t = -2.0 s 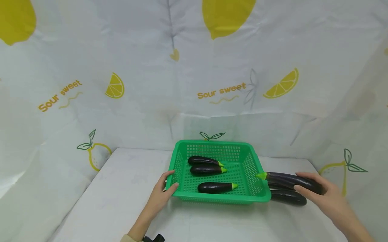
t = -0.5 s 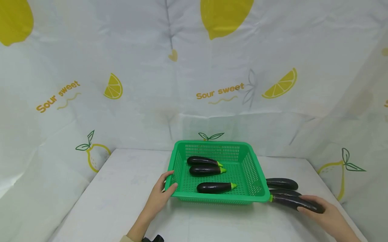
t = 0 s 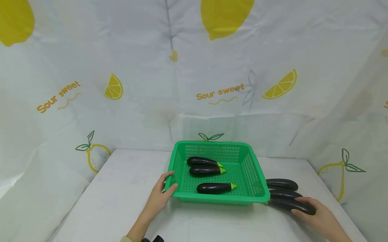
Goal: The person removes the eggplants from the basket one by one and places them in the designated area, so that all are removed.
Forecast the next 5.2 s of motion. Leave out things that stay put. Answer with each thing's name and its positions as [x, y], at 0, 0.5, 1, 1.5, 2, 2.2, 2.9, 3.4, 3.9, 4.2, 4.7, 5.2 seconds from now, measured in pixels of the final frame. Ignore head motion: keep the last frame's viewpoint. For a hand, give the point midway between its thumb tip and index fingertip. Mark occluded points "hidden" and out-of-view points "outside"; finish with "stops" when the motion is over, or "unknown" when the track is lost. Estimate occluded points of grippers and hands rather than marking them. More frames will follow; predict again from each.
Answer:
left hand: [179, 178] [179, 178] [179, 178] [179, 178] [179, 178] [180, 178] [177, 177] [186, 175] [201, 176] [208, 177] [215, 183] [218, 190]
right hand: [299, 206] [300, 208] [303, 210] [303, 210] [303, 211] [302, 206] [281, 188] [268, 181] [263, 182] stops

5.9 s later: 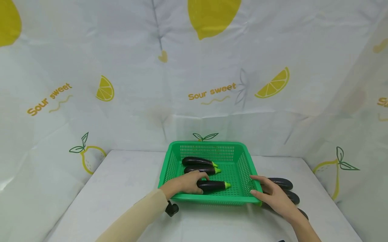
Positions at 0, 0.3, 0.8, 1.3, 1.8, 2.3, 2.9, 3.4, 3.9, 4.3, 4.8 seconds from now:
small dark purple eggplant: [211, 186] [210, 183] [207, 181] [202, 174] [191, 167] [178, 163] [156, 154] [143, 152] [139, 162] [143, 166] [145, 169]
left hand: [211, 189] [211, 184] [209, 178] [203, 171] [191, 164] [173, 160] [150, 151] [138, 150] [134, 159] [139, 164] [143, 170]

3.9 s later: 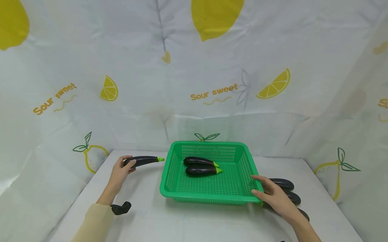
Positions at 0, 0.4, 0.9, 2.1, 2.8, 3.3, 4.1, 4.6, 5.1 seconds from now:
small dark purple eggplant: [142, 161] [145, 165] [147, 168] [148, 171] stops
left hand: [137, 158] [141, 163] [145, 169] [150, 160] [169, 155] [187, 154] [203, 155] [204, 157] [207, 165]

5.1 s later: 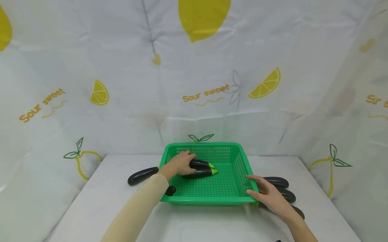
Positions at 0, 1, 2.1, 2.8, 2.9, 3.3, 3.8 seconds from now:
plump dark purple eggplant: [199, 173] [201, 173] [200, 161] [197, 164] [195, 164] [188, 166] [176, 165]
left hand: [202, 166] [204, 174] [202, 162] [198, 165] [197, 165] [189, 167] [175, 168]

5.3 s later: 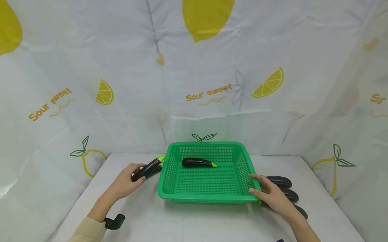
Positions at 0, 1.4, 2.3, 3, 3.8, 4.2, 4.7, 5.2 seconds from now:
plump dark purple eggplant: [147, 169] [149, 179] stops
left hand: [149, 173] [149, 182] [149, 182] [148, 182] [149, 180] [152, 175] [158, 169] [173, 161]

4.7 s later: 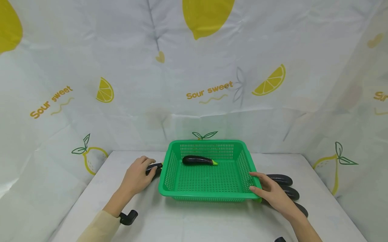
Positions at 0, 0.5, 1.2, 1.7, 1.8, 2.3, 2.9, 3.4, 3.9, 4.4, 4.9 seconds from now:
left hand: [159, 166] [173, 159] [191, 152] [199, 150] [200, 150] [202, 153] [201, 157] [201, 160] [201, 159] [203, 157] [204, 156]

